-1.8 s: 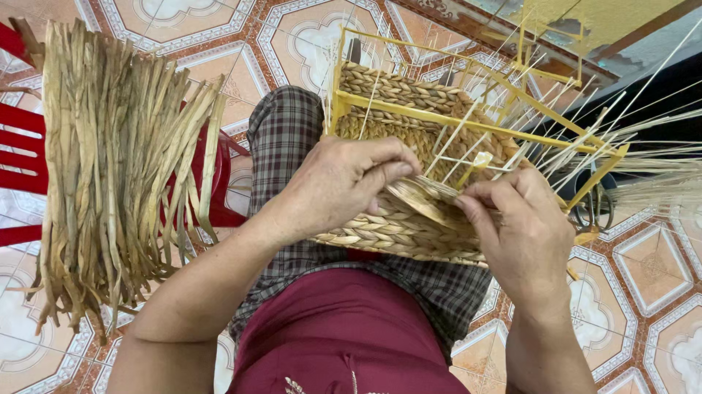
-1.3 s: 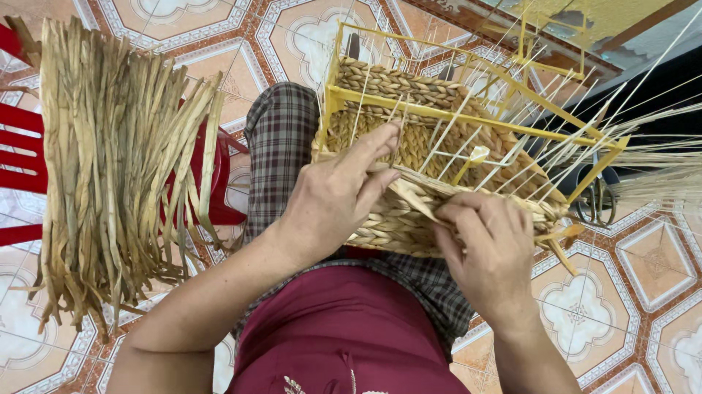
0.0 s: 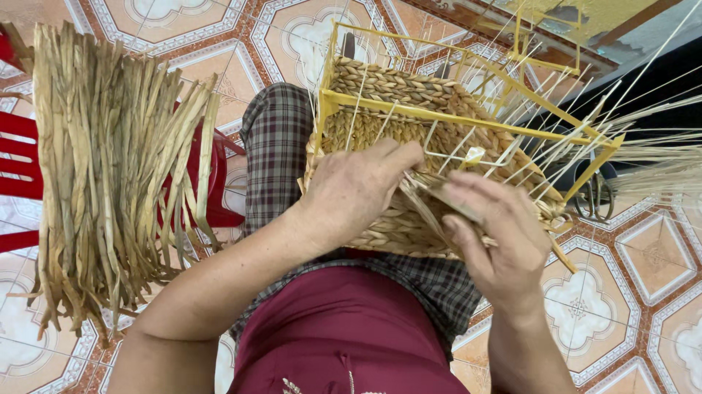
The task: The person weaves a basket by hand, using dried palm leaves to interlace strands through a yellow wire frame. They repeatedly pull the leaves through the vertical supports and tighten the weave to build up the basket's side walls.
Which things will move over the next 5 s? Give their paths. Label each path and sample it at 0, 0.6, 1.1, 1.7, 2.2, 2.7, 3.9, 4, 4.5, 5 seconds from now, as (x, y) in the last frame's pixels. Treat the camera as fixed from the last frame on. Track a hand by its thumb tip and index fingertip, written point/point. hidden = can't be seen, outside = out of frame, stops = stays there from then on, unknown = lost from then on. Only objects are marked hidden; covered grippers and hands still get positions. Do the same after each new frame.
woven basket with yellow wire frame: (433, 151) (431, 154) (428, 155) (427, 151) (428, 150) (412, 151) (406, 153) (406, 153) (427, 152) (429, 147)
long pale dried leaf strand: (205, 153) (205, 153) (205, 153) (205, 153) (205, 153) (182, 161) (394, 243) (445, 248) (495, 208) (568, 249)
thin orange-brown dried leaf strand: hidden hidden hidden hidden hidden hidden hidden hidden (516, 221) (576, 225)
left hand: (407, 169)/(417, 161) (384, 164)/(382, 144) (429, 186)/(425, 175) (420, 173)/(418, 160) (435, 171)/(432, 165) (198, 151)/(194, 144) (342, 263)/(355, 237) (347, 261)/(360, 232) (427, 185)/(429, 164) (410, 198)/(414, 190)
right hand: (446, 211)/(452, 193) (492, 205)/(503, 197) (505, 213)/(504, 204) (433, 201)/(437, 192) (478, 198)/(495, 193) (529, 201)/(526, 200) (537, 234)/(529, 217) (592, 238)/(589, 223) (610, 258)/(628, 252) (450, 192)/(454, 176)

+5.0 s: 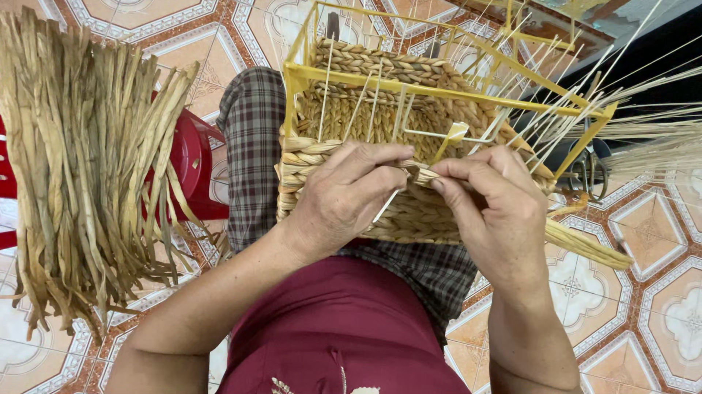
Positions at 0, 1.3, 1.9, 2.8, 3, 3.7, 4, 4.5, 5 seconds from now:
long pale dried leaf strand: (554, 233) (519, 251) (531, 268) (443, 197) (451, 202) (463, 241) (459, 237) (456, 224) (609, 142)
thin orange-brown dried leaf strand: (565, 209) (550, 250) (495, 136) (338, 121) (353, 158) (537, 158) (578, 203) (529, 197) (466, 196)
left hand: (396, 187)/(399, 179) (416, 161)/(415, 129) (419, 200)/(419, 187) (432, 173)/(430, 162) (424, 175)/(438, 156) (409, 159)/(405, 130) (397, 165)/(405, 150) (422, 203)/(449, 170) (449, 182)/(442, 170)
right hand: (437, 180)/(440, 163) (625, 289)/(617, 264) (441, 181)/(466, 156) (453, 157)/(458, 146) (487, 161)/(496, 142) (574, 192)/(561, 196) outside (445, 237)/(463, 221) (487, 181)/(488, 166)

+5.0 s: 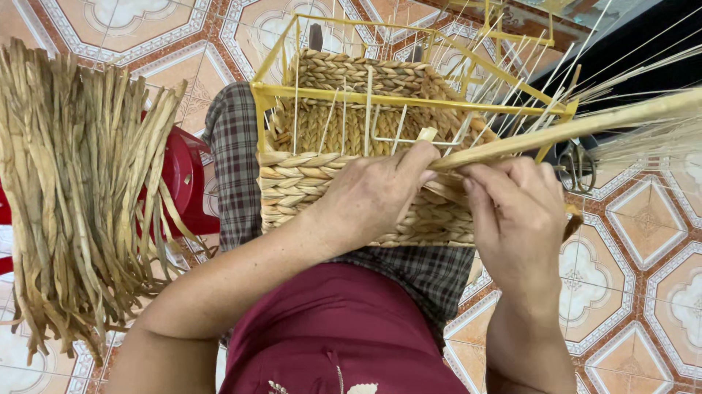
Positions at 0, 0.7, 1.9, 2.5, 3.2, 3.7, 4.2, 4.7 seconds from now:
long pale dried leaf strand: (570, 129) (618, 188) (502, 192) (459, 198) (479, 233) (489, 238) (487, 242) (461, 208)
thin orange-brown dried leaf strand: (450, 190) (460, 197) (485, 173) (593, 181) (514, 191) (487, 178) (483, 186) (537, 180)
left hand: (429, 178)/(421, 167) (425, 176)/(438, 159) (464, 177)/(453, 165) (445, 170)/(447, 150) (476, 188)/(482, 174) (474, 192)/(482, 158) (467, 184)/(468, 174) (454, 168)/(452, 153)
right hand: (466, 175)/(465, 160) (466, 208)/(483, 189) (508, 202)/(521, 197) (485, 183)/(481, 181) (480, 189)/(505, 177) (486, 182)/(501, 179) (492, 187)/(502, 180) (451, 218)/(492, 176)

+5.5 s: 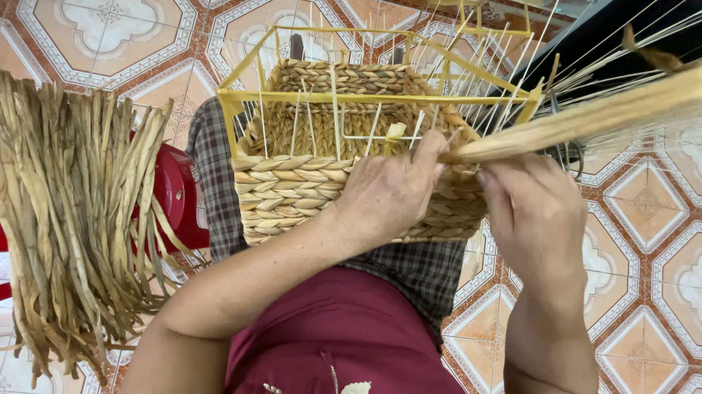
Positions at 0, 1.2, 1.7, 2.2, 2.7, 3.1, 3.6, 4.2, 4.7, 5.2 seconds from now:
long pale dried leaf strand: (581, 118) (502, 183) (520, 185) (471, 190) (486, 229) (492, 219) (508, 199) (558, 159) (529, 185) (520, 181)
thin orange-brown dried leaf strand: (466, 181) (485, 206) (568, 151) (512, 214) (502, 188) (503, 172) (513, 175) (512, 197) (487, 234) (499, 230)
left hand: (436, 169)/(431, 152) (434, 172)/(435, 136) (461, 162)/(451, 154) (447, 163)/(448, 154) (480, 178)/(493, 160) (477, 161)/(480, 149) (473, 202)/(482, 161) (468, 168)/(471, 153) (488, 178)/(490, 167) (476, 161)/(482, 145)
right hand: (476, 170)/(474, 156) (524, 206)/(535, 198) (521, 238)/(533, 233) (492, 156)/(492, 147) (504, 187)/(519, 166) (507, 176)/(519, 170) (514, 211)/(525, 195) (513, 151)/(505, 143) (528, 196)/(546, 169) (546, 189)/(555, 180)

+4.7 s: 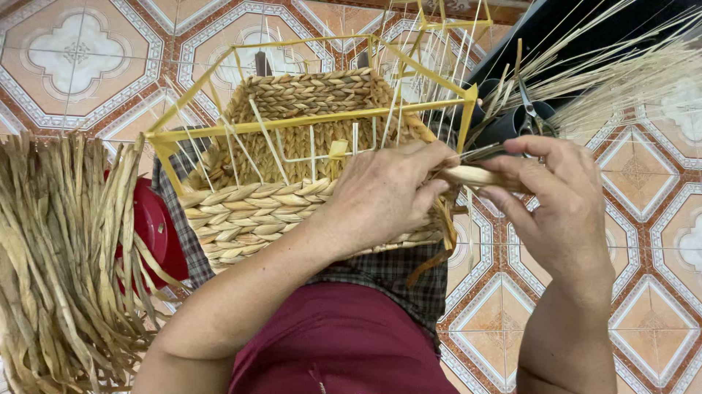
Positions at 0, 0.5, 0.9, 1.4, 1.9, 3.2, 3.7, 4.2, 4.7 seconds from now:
long pale dried leaf strand: (483, 177) (474, 174) (465, 176) (461, 185) (465, 179) (451, 151) (442, 111) (449, 122) (387, 180)
thin orange-brown dried leaf strand: (448, 232) (450, 229) (455, 217) (466, 98) (487, 107) (424, 168) (412, 161) (425, 201) (451, 221)
left hand: (440, 175)/(442, 164) (420, 162)/(422, 146) (439, 179)/(440, 158) (444, 169)/(439, 146) (446, 156)/(443, 137) (421, 168)/(457, 124) (427, 156)/(435, 95) (439, 151)/(444, 105) (343, 214)/(362, 207)
right hand: (485, 188)/(498, 159) (507, 176)/(514, 166) (486, 169)/(491, 165) (474, 144)/(476, 110) (494, 128)/(497, 118) (458, 137)/(465, 126) (436, 173)/(443, 133) (451, 166)/(445, 144) (443, 176)/(464, 139)

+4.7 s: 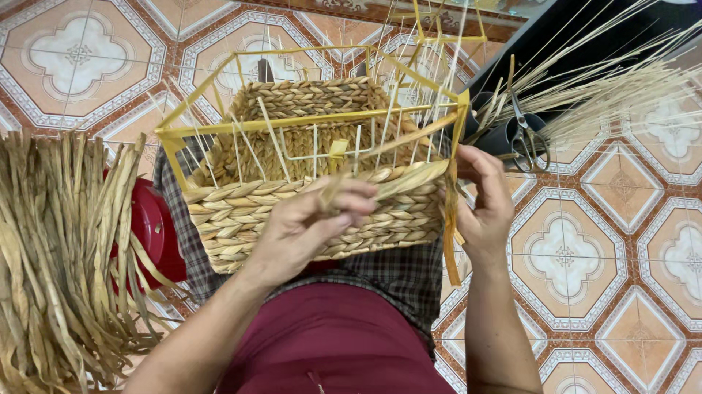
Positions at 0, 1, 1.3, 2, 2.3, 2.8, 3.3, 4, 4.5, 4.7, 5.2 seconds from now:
long pale dried leaf strand: (389, 188) (265, 316) (287, 329) (421, 175) (244, 231) (246, 230) (303, 178) (308, 190) (309, 216) (314, 210) (273, 73)
thin orange-brown dried leaf strand: (450, 230) (475, 134) (397, 161) (339, 176) hidden hidden hidden hidden (351, 180) (358, 168) hidden
left hand: (345, 220)/(365, 214) (432, 168)/(433, 146) (418, 190)/(422, 160) (394, 197)/(406, 149) (388, 187)/(384, 165) (401, 176)/(390, 171) (265, 341)/(170, 288) (260, 294)/(154, 278) (338, 335)/(351, 294) (391, 287)/(403, 252) (407, 154)/(403, 157)
right hand: (442, 186)/(463, 151) (459, 158)/(463, 149) (433, 155)/(424, 150) (457, 155)/(453, 145) (415, 173)/(412, 156) (421, 170)/(415, 156) (415, 166)/(415, 156) (417, 172)/(413, 158) (412, 176)/(406, 159) (423, 160)/(418, 147) (431, 154)/(432, 144)

